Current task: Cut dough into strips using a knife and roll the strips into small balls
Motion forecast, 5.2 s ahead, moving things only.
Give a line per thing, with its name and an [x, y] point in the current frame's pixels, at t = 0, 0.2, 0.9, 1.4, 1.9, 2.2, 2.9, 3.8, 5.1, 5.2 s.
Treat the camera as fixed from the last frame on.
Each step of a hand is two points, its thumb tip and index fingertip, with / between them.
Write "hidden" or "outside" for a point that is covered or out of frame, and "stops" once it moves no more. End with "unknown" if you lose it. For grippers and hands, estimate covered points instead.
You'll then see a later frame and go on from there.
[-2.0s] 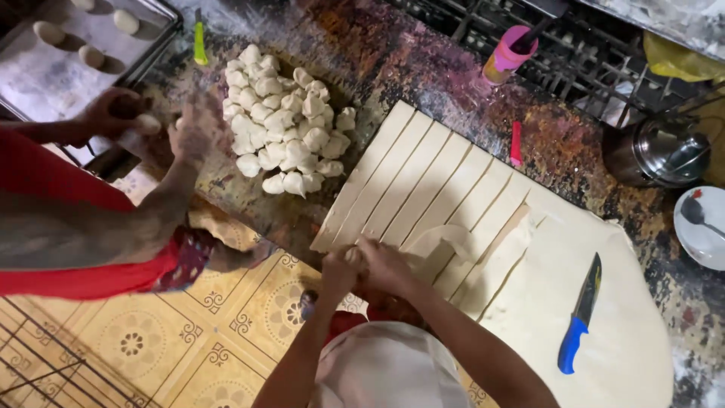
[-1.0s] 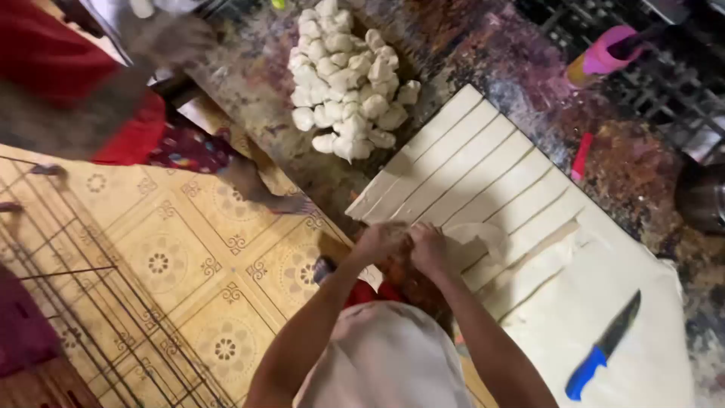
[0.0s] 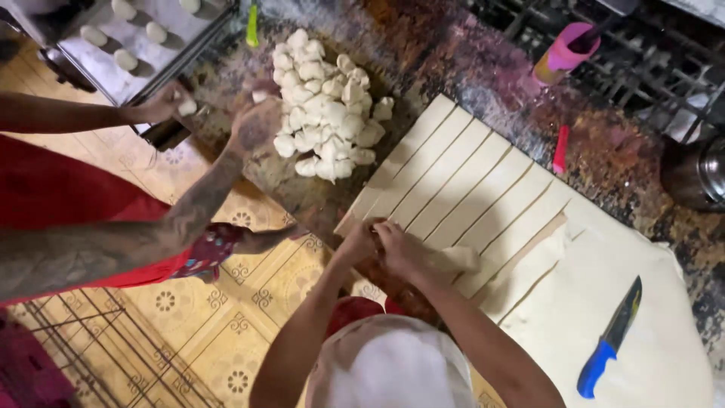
long dough strip: [442, 258] [447, 253] [456, 251] [409, 250] [401, 231] [395, 230] [386, 227] [394, 249] hidden hidden
left hand: [383, 235]/[378, 218] [392, 246]/[391, 230] [411, 224]/[402, 225] [381, 197]/[358, 161] [396, 239]/[395, 225] [396, 224]/[392, 221] [368, 224]/[359, 195] [397, 239]/[391, 246] [542, 229]/[539, 222] [575, 221]/[574, 211]
right hand: [384, 249]/[375, 228] [404, 252]/[396, 245] [409, 237]/[404, 239] [381, 210]/[392, 211] [402, 236]/[409, 239] [401, 247]/[400, 244] [374, 243]/[383, 212] [401, 265]/[396, 247] [554, 302]/[557, 295] [562, 300]/[564, 292]

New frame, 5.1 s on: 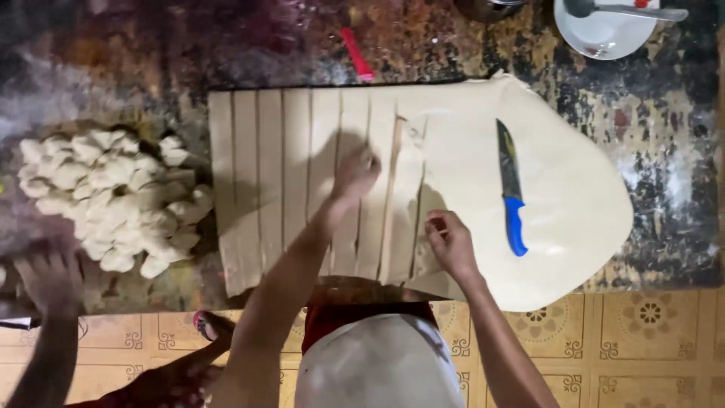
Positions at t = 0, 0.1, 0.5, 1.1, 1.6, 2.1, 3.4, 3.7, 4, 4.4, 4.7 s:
long dough strip: [404, 198] [408, 190] [400, 192] [277, 281] [262, 246] [265, 243] [286, 232] [290, 255] [300, 241] stops
left hand: [380, 163]/[378, 155] [403, 132]/[398, 120] [379, 185]/[372, 173] [225, 297]/[226, 289] [194, 308]/[201, 304] [185, 262]/[180, 264] [199, 259]/[206, 261] [154, 256]/[100, 246] [241, 270]/[232, 252] [231, 254]/[236, 251] [205, 251]/[213, 253]
right hand: [428, 226]/[427, 216] [431, 220]/[430, 209] [410, 218]/[421, 190] [293, 313]/[299, 290] [183, 352]/[175, 314] [190, 329]/[191, 312] [230, 282]/[241, 274] [198, 281]/[197, 267] [235, 279]/[222, 273] [217, 273]/[228, 266] [238, 270]/[242, 259]

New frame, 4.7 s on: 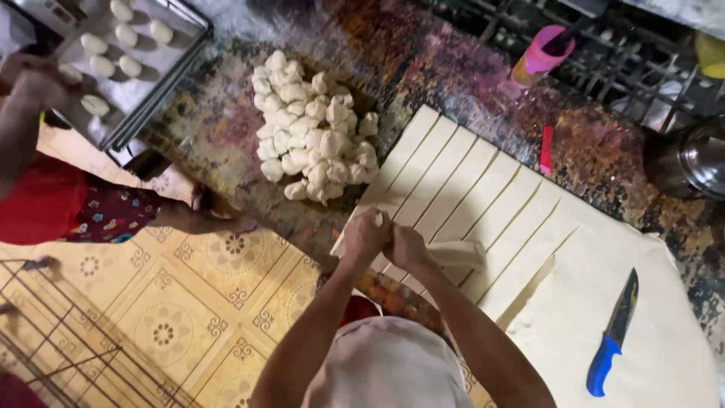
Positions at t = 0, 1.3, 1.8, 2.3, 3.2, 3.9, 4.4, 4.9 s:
long dough strip: [444, 254] [417, 270] [396, 249] [368, 241] [376, 248] [393, 262] [385, 237] [381, 243]
left hand: [384, 211]/[379, 217] [370, 253]/[370, 250] [387, 224]/[382, 222] [369, 235]/[369, 216] [377, 202]/[368, 210] [397, 248]/[398, 233] [390, 222]/[380, 229] [377, 240]/[365, 217]
right hand: [384, 241]/[389, 235] [376, 279]/[375, 245] [372, 267]/[377, 264] [365, 253]/[361, 227] [364, 254]/[373, 248] [403, 253]/[396, 232] [385, 245]/[390, 242] [377, 259]/[385, 220]

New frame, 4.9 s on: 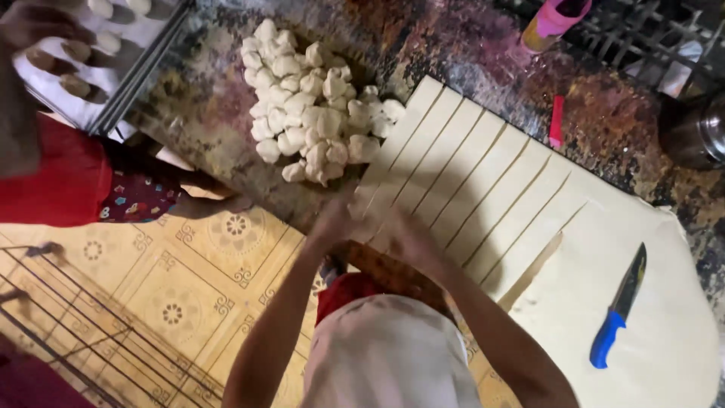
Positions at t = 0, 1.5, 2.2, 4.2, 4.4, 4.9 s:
long dough strip: [383, 230] [397, 179] hidden hidden hidden hidden
short thick dough piece: hidden hidden hidden [528, 296] [550, 308] [498, 254]
pile of small dough balls: [310, 107] [310, 107] [297, 98] [285, 60] stops
left hand: [379, 226]/[365, 203] [324, 196]/[294, 169] [286, 129]/[268, 138] [404, 138]/[419, 140] [517, 270]/[534, 258] [486, 246]/[495, 205]
right hand: [380, 247]/[386, 206] [378, 203]/[401, 166] [334, 137]/[346, 134] [487, 287]/[496, 287] [530, 307]/[565, 309] [482, 288]/[501, 257]

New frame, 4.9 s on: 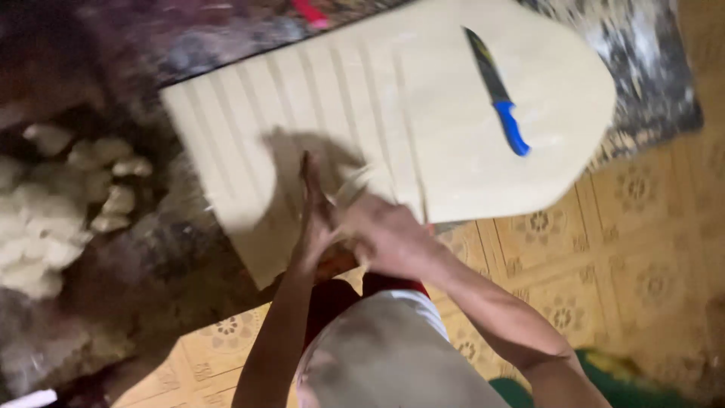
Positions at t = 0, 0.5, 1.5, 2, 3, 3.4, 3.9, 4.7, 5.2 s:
short thick dough piece: [355, 195] [106, 361] [121, 300] [111, 300] [137, 320] [120, 331] [169, 322] [182, 316] [176, 330]
left hand: [344, 193]/[314, 155] [138, 344]/[115, 317] [126, 341]/[121, 310] [130, 317]/[101, 299] [160, 332]/[123, 316] [106, 330]/[62, 320] [149, 351]/[141, 339] [139, 332]/[156, 335] [171, 344]/[152, 329]
right hand: [367, 239]/[351, 204] [84, 386]/outside [142, 300]/[114, 281] [117, 313]/[100, 291] [154, 338]/[127, 317] [126, 326]/[116, 296] [166, 350]/[154, 347] [187, 336]/[191, 329] [165, 345]/[135, 340]

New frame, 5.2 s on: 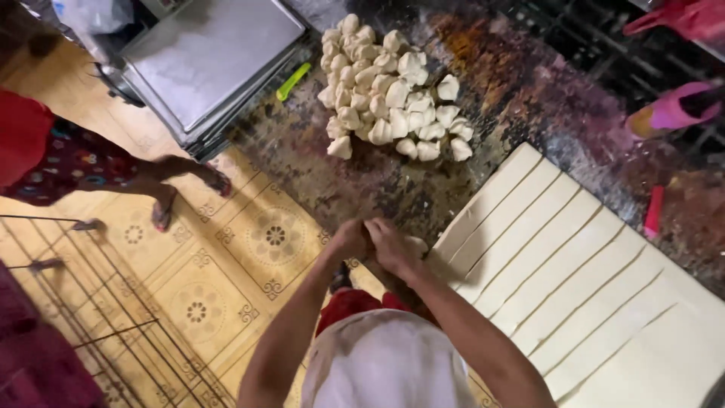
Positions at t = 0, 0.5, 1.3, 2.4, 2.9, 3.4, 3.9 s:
short thick dough piece: [391, 241] [400, 233] [404, 225] [382, 219] [404, 250] [396, 241] [410, 232]
left hand: [371, 240]/[371, 218] [387, 218]/[382, 227] [378, 204]/[363, 167] [383, 189]/[364, 163] [403, 231]/[400, 234] [395, 221]/[389, 229] [349, 189]/[348, 182]
right hand: [386, 243]/[378, 218] [384, 251]/[387, 205] [386, 222]/[386, 205] [373, 232]/[381, 228] [406, 254]/[402, 220] [398, 257]/[401, 257] [405, 223]/[397, 211]

